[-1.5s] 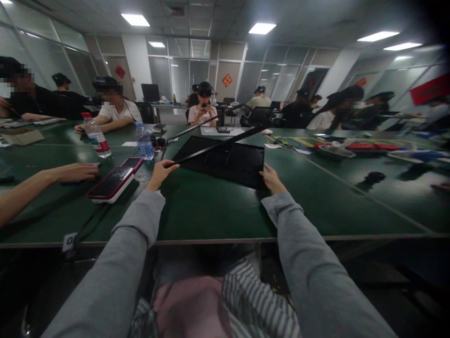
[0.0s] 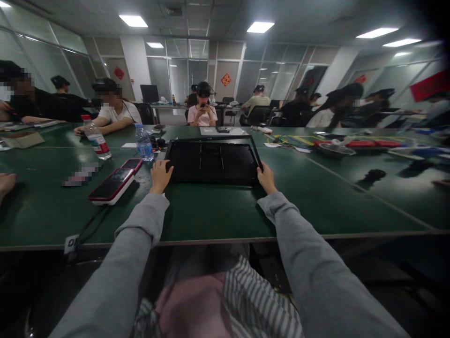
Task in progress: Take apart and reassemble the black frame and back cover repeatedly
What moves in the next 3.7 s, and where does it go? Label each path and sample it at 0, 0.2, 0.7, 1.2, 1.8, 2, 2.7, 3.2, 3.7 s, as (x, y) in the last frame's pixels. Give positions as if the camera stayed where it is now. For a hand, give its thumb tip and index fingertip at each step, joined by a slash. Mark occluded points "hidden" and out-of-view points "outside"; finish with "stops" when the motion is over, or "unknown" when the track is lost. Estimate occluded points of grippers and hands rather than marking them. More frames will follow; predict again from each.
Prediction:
left hand: (172, 167)/(168, 162) (167, 171)/(163, 169) (166, 169)/(166, 166) (163, 169)/(161, 167) (163, 168)/(162, 170) (163, 168)/(161, 169) (184, 173)/(180, 164) (164, 167)/(162, 166) (164, 167)/(163, 167)
right hand: (258, 168)/(257, 162) (258, 168)/(257, 163) (260, 170)/(259, 164) (254, 172)/(253, 163) (254, 171)/(255, 165) (254, 170)/(256, 163) (242, 171)/(246, 160) (260, 168)/(265, 163) (256, 171)/(256, 167)

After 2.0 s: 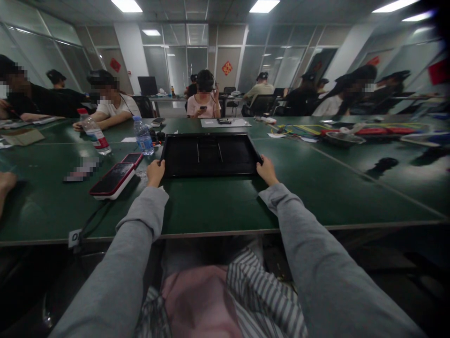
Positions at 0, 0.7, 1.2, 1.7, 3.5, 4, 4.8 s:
black rectangular frame: (209, 154) (209, 154) (209, 154) (209, 154) (210, 156) (211, 157) (266, 147)
black back cover: (209, 155) (209, 155) (209, 155) (209, 155) (211, 157) (211, 158) (267, 149)
left hand: (163, 161)/(161, 162) (185, 166)/(180, 157) (164, 160)/(162, 160) (164, 161)/(163, 160) (162, 161)/(160, 163) (163, 161)/(161, 163) (156, 159)/(158, 160)
right hand: (257, 160)/(259, 154) (245, 162)/(249, 151) (263, 159)/(268, 154) (259, 162)/(259, 157) (257, 162)/(258, 158) (257, 159)/(258, 155) (291, 163)/(303, 159)

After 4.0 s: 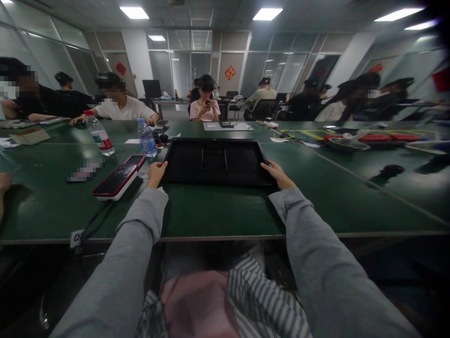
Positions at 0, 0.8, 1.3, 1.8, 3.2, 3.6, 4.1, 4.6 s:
black rectangular frame: (214, 160) (270, 151) (287, 143) (310, 134) (212, 166) (212, 168) (212, 165) (213, 164)
black back cover: (214, 161) (270, 154) (284, 155) (302, 156) stops
left hand: (166, 162)/(164, 165) (159, 160)/(161, 162) (181, 160)/(180, 153) (160, 164)/(164, 160) (166, 169)/(164, 167) (167, 170)/(165, 169) (165, 169)/(164, 168) (182, 179)/(178, 170)
right hand: (260, 163)/(262, 160) (295, 168)/(307, 164) unknown

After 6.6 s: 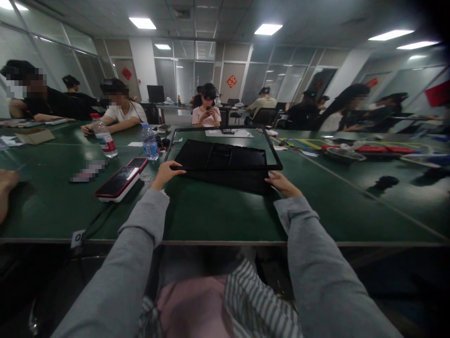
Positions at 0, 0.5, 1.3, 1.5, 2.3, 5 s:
black rectangular frame: (223, 147) (222, 155) (222, 162) (218, 163) (215, 163) (315, 165)
black back cover: (223, 164) (222, 164) (222, 164) (218, 164) (215, 165) (318, 171)
left hand: (184, 172)/(181, 168) (190, 176)/(187, 171) (181, 167)/(177, 162) (173, 168)/(172, 165) (189, 170)/(185, 162) (166, 166)/(168, 167)
right hand: (262, 177)/(262, 172) (268, 165)/(271, 162) (268, 175)/(269, 168) (266, 175)/(264, 166) (250, 168)/(254, 160) (311, 175)/(323, 164)

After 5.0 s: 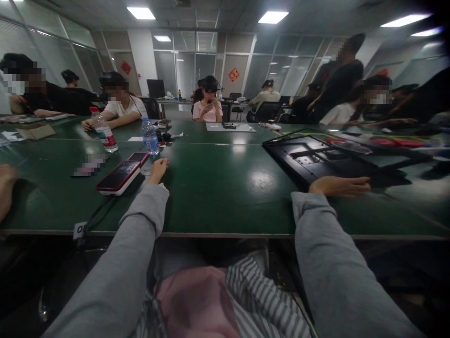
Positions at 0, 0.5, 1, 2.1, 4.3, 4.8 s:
black rectangular frame: (320, 158) (273, 138) (222, 143) (218, 164) (216, 137) (195, 111)
black back cover: (322, 162) (322, 162) (322, 162) (322, 162) (324, 163) (310, 157)
left hand: (166, 160)/(169, 161) (166, 157)/(170, 164) (169, 155)/(168, 155) (174, 167)/(172, 166) (186, 161)/(181, 161) (177, 151)/(174, 155)
right hand: (315, 167)/(328, 156) (290, 154)/(301, 141) (268, 158)/(279, 150) (265, 171)/(265, 164) (330, 178)/(353, 172) (299, 179)/(323, 175)

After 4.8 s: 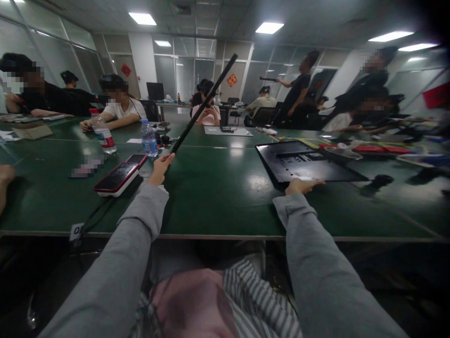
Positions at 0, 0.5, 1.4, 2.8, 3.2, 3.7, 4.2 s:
black rectangular frame: (195, 115) (215, 112) (222, 152) (219, 157) (214, 160) stops
black back cover: (304, 161) (236, 159) (220, 160) (220, 160) (214, 161) stops
left hand: (176, 153)/(173, 157) (178, 153)/(174, 154) (189, 169)/(188, 166) (174, 163)/(173, 161) (169, 164)/(167, 164) stops
right hand: (294, 182)/(316, 179) (265, 171)/(266, 163) (267, 165)/(267, 161) (266, 167)/(266, 164) (260, 170)/(260, 166) (260, 170)/(260, 163) (260, 163)/(265, 162)

